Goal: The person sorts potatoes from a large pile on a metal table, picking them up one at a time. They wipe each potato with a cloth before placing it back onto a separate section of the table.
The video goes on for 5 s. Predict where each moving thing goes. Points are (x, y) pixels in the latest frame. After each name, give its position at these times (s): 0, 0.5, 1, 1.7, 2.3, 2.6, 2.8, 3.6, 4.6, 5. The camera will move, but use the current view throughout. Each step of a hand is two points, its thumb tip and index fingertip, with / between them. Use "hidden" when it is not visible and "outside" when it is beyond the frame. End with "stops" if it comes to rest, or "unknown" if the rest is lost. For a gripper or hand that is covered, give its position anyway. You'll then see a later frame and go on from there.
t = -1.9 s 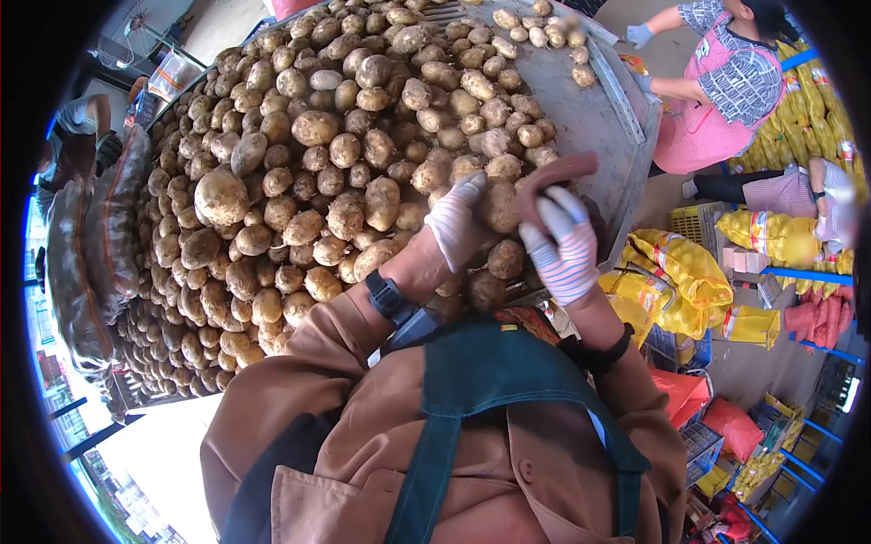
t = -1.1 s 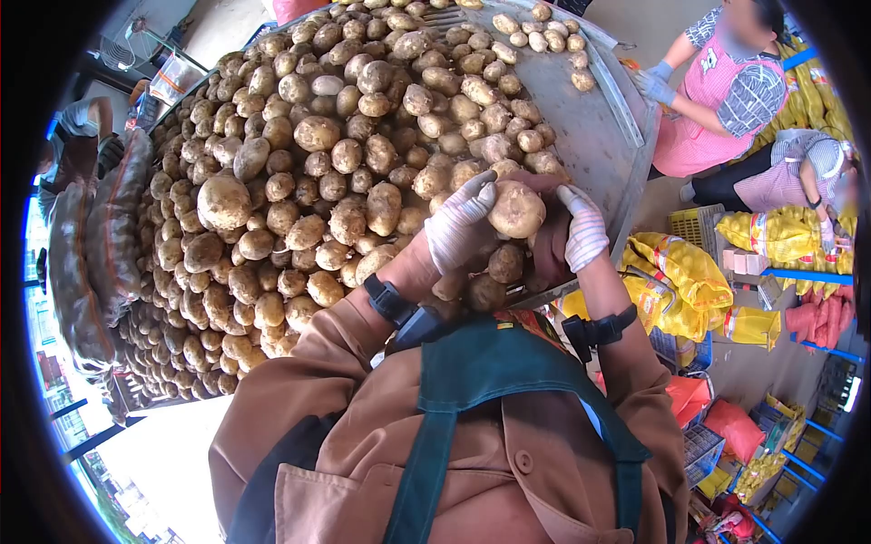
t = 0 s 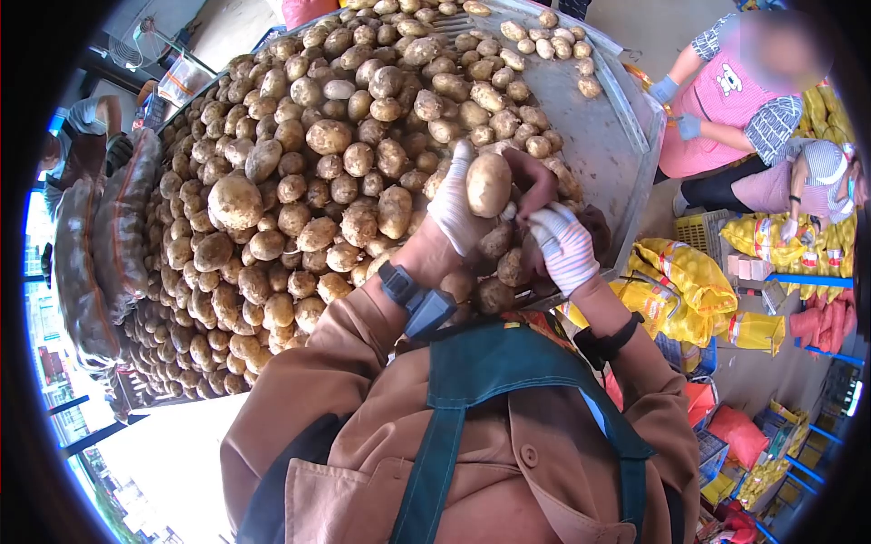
reddish-brown cloth: (535, 190) (546, 235) (551, 237) (625, 257) (629, 271) (606, 266) (597, 251) (608, 226) stops
large round potato: (489, 185) (504, 205) (493, 197) (574, 270) (650, 343) hidden hidden hidden hidden hidden
oval yellow potato: hidden hidden hidden hidden hidden hidden hidden hidden (486, 106) (484, 194)
left hand: (476, 164)/(508, 162) (484, 166)/(519, 176) (477, 169)/(515, 174) (565, 247)/(583, 242) (649, 328)/(634, 310) (504, 319)/(494, 300) (462, 333)/(451, 312) (515, 189)/(515, 169) (487, 109)/(485, 92) (455, 172)/(492, 167)
right hand: (535, 228)/(532, 212) (544, 188)/(534, 172) (546, 225)/(550, 194) (661, 242)/(680, 203) (666, 269)/(675, 231) (626, 262)/(630, 229) (585, 281)/(587, 249) (584, 257)/(591, 231) (587, 257)/(591, 236) (585, 260)/(591, 239)

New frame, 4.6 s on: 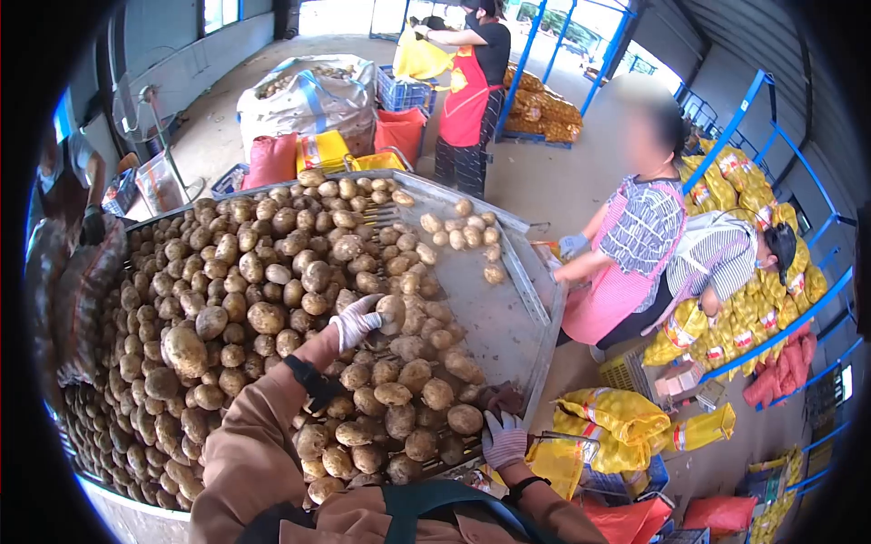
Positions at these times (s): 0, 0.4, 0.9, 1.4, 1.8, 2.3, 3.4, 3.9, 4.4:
reddish-brown cloth: (501, 401) (503, 406) (506, 424) (479, 408) (416, 374) (437, 388) (472, 407) (474, 410) (478, 412)
oval yellow potato: (389, 314) (382, 391) (369, 403) (394, 394) (417, 397) (401, 374) (419, 391) (406, 379) (416, 396)
left hand: (388, 319)/(391, 300) (359, 374)/(389, 369) (345, 390)/(369, 383) (368, 367)/(407, 376) (410, 376)/(430, 380) (380, 356)/(418, 362) (403, 369)/(424, 368) (389, 355)/(411, 358) (400, 374)/(426, 376)
right hand: (486, 430)/(488, 412) (484, 433)/(488, 415) (524, 409)/(527, 395) (480, 394)/(489, 374) (427, 373)/(428, 363) (432, 380)/(437, 365) (427, 401)/(441, 376) (417, 405)/(428, 380) (436, 394)/(432, 377)

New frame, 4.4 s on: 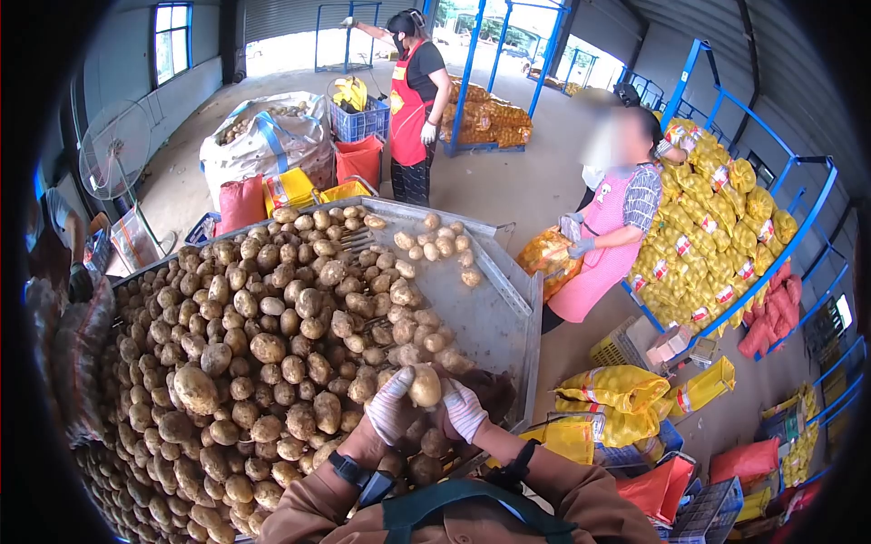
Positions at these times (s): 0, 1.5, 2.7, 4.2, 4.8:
reddish-brown cloth: (483, 394) (452, 359) (494, 395) (478, 404) (482, 399)
oval yellow potato: (425, 386) (404, 368) (590, 429) hidden hidden
left hand: (407, 368)/(430, 367) (398, 366)/(409, 356) (586, 404)/(583, 414) (290, 279)/(286, 277) (292, 295)/(298, 285)
right hand: (441, 385)/(434, 372) (443, 381)/(445, 357) (494, 431)/(493, 416) (490, 382)/(490, 370) (492, 385)/(495, 377)

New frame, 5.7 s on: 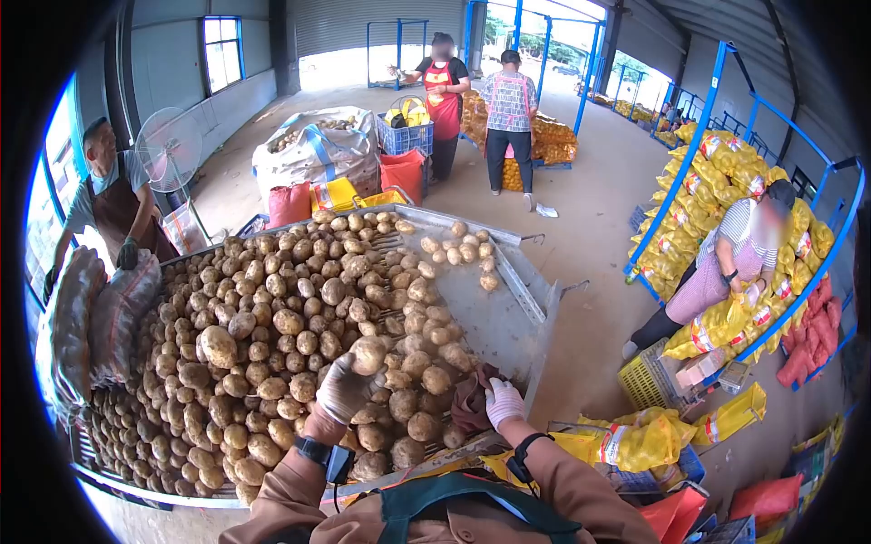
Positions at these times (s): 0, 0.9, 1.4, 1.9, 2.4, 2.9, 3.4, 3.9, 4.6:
reddish-brown cloth: (472, 400) (481, 407) (500, 379) (442, 367) (446, 391) (421, 348) (419, 339) (448, 382) (486, 400)
oblong tan potato: (367, 355) (425, 397) (417, 361) (419, 355) (431, 360) (411, 360) (404, 357) (415, 363) (458, 397)
left hand: (347, 354)/(368, 344) (410, 395)/(423, 383) (435, 387)/(444, 373) (409, 355)/(424, 346) (438, 373)/(422, 339) (422, 349)/(436, 335) (412, 341)/(426, 333) (401, 344)/(427, 350) (451, 367)/(472, 390)
right hand: (489, 393)/(493, 380) (501, 397)/(500, 385) (421, 374)/(427, 354) (441, 342)/(430, 339) (444, 365)/(436, 365) (420, 368)/(418, 346) (417, 363)/(419, 345) (442, 398)/(442, 390) (470, 389)/(466, 373)

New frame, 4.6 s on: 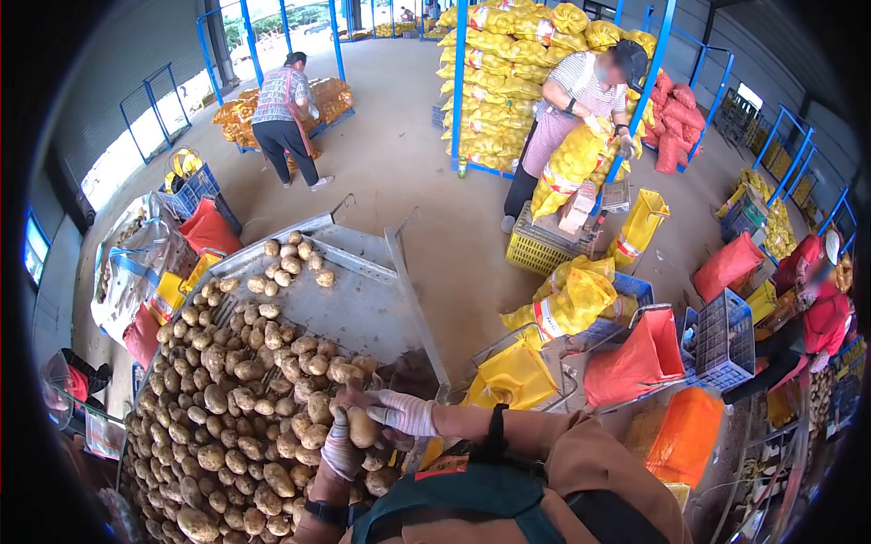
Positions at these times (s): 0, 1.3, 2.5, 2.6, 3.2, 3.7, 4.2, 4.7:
reddish-brown cloth: (388, 408) (337, 404) (354, 418) (365, 418) (346, 408) (392, 405) (403, 401) (404, 401)
oblong tan potato: (362, 426) hidden (327, 426) (330, 421) (302, 402) (289, 421) (349, 420) (373, 432)
left hand: (331, 410)/(370, 407) (340, 407)/(352, 388) (323, 414)/(333, 402) (325, 416)/(329, 401) (275, 399)/(297, 385) (265, 420)/(281, 400) (321, 418)/(336, 401) (348, 424)/(365, 412)
right hand: (365, 412)/(352, 398) (347, 433)/(330, 404) (335, 408)/(333, 403) (340, 406)/(340, 404) (335, 433)/(339, 427) (393, 388)/(385, 372) (414, 400)/(401, 379) (414, 398)/(401, 381)

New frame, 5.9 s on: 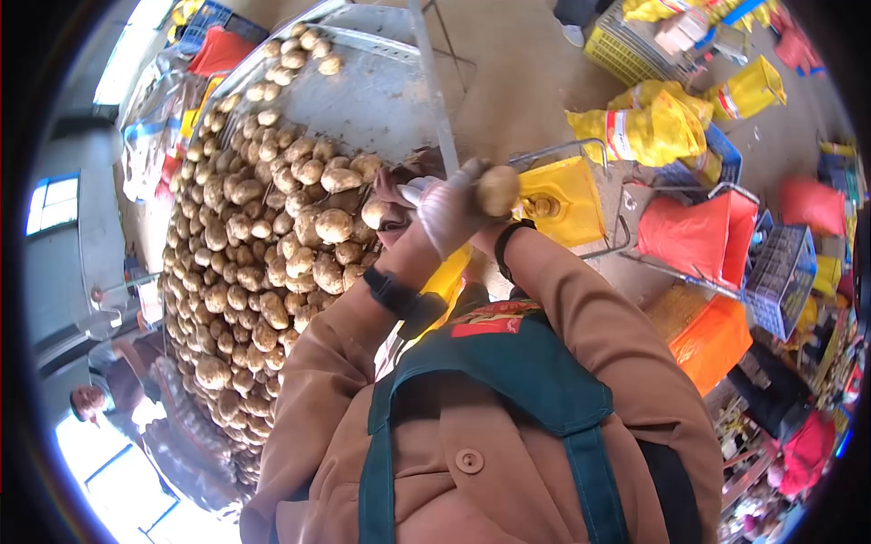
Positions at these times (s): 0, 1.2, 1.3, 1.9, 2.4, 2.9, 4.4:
reddish-brown cloth: (401, 197) (407, 211) (406, 210) (409, 207) (240, 234) (288, 228) (233, 279)
muddy brown potato: (214, 237) (214, 237) (214, 237) (202, 234) (267, 241) (281, 251) (269, 274)
left hand: (496, 184)/(496, 170) (249, 251)/(236, 237) (259, 249)/(250, 227) (190, 232)/(188, 231) (237, 251)/(268, 224) (253, 249)/(270, 225) (237, 268)/(248, 252)
right hand: (443, 191)/(433, 185) (421, 210)/(406, 184) (419, 210)/(403, 185) (422, 208)/(404, 186) (258, 245)/(241, 227) (271, 213)/(283, 194) (248, 291)/(232, 276)

